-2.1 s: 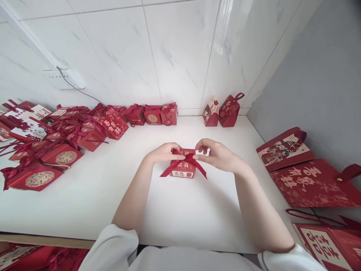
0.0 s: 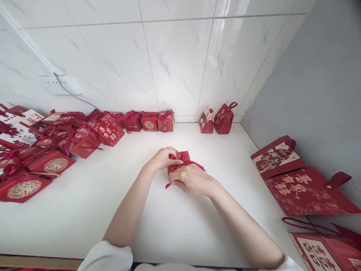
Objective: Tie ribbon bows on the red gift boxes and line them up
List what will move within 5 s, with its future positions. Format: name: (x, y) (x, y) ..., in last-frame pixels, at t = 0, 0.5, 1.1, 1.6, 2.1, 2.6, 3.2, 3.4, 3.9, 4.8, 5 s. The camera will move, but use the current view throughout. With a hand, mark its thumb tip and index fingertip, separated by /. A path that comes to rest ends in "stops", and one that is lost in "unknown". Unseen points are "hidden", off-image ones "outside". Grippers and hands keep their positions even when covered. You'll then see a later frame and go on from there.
red gift box with ribbon bow and double-happiness label: (179, 164) (178, 168) (177, 167) (177, 163) (178, 149) (176, 148) (185, 150) (186, 148) (181, 149) (174, 145) (172, 144)
left hand: (184, 162)/(173, 162) (181, 153)/(180, 157) (169, 148)/(168, 148) (171, 174)/(177, 152) (179, 159)/(168, 140) (178, 160)/(166, 140) (175, 160)/(175, 142) (172, 150)/(178, 143) (173, 153)/(175, 147) unknown
right hand: (176, 180)/(178, 187) (184, 181)/(184, 184) (191, 147)/(189, 149) (187, 169)/(184, 148) (195, 150)/(192, 150) (191, 155)/(191, 157) (190, 154)/(194, 140) (192, 151)/(194, 139) (194, 150)/(190, 142) (185, 162)/(184, 155) (186, 161)/(187, 154)

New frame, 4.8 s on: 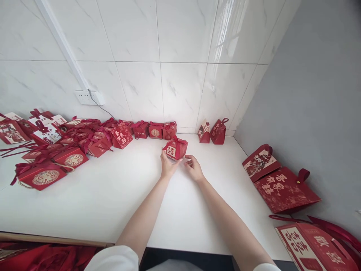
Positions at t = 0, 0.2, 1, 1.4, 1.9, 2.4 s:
red gift box with ribbon bow and double-happiness label: (177, 147) (176, 146) (188, 149) (186, 146) stops
right hand: (186, 163)/(185, 156) (187, 161)/(188, 156) (195, 152)/(195, 145) stops

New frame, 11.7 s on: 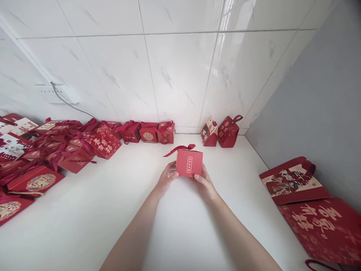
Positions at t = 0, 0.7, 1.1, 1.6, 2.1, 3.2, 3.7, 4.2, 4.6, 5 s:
red gift box with ribbon bow and double-happiness label: (189, 163) (195, 160) (183, 157) (188, 160) (188, 160) (187, 160) (182, 159) (187, 159) (187, 159) (187, 155)
left hand: (178, 172)/(180, 162) (180, 173)/(180, 161) (173, 166)/(178, 160) (175, 168)/(181, 162) (175, 168)/(180, 160) (180, 171)/(176, 157) (167, 165)/(179, 161) (176, 168)/(176, 157) stops
right hand: (196, 174)/(196, 159) (194, 173)/(209, 159) (188, 181)/(191, 163) (196, 173)/(197, 157) (195, 172)/(200, 157) (195, 172)/(202, 159) (192, 173)/(195, 157) (195, 169)/(196, 158) stops

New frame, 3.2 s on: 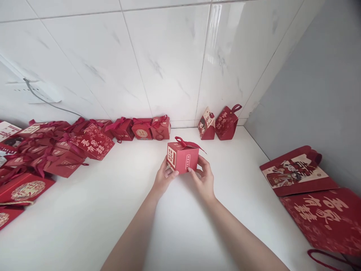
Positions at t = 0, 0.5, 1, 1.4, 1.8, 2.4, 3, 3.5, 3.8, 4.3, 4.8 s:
red gift box with ribbon bow and double-happiness label: (183, 157) (177, 156) (183, 155) (183, 155) (182, 152) (183, 158) (181, 159) (188, 155) (193, 151) (198, 149) (188, 154)
left hand: (176, 170)/(171, 154) (161, 164)/(174, 158) (171, 166)/(171, 154) (171, 166)/(170, 154) (173, 168)/(171, 155) (164, 165)/(172, 160) (171, 170)/(168, 160) (166, 169)/(174, 164) (184, 181)/(180, 159) (186, 179)/(179, 158) (178, 171)/(178, 158)
right hand: (191, 169)/(199, 155) (188, 171)/(191, 153) (192, 167)/(193, 154) (190, 167)/(191, 155) (191, 169)/(194, 154) (197, 167)/(197, 162) (194, 168)/(192, 154) (203, 162)/(192, 156) (211, 158)/(196, 157) (212, 157)/(198, 156) (199, 166)/(202, 153)

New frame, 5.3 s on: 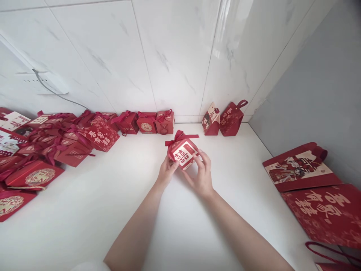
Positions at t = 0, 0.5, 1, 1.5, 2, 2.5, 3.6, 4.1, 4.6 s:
red gift box with ribbon bow and double-happiness label: (184, 153) (161, 147) (178, 158) (178, 163) (179, 168) (180, 177) hidden outside outside
left hand: (178, 160)/(177, 150) (151, 152)/(165, 147) (167, 161)/(170, 152) (150, 154)/(166, 148) (178, 159)/(176, 142) (183, 176)/(174, 166) unknown
right hand: (186, 169)/(196, 154) (196, 164)/(201, 152) (197, 161)/(193, 154) (197, 164)/(191, 161) (198, 163)/(194, 162) (198, 165)/(193, 163) (200, 170)/(196, 169) stops

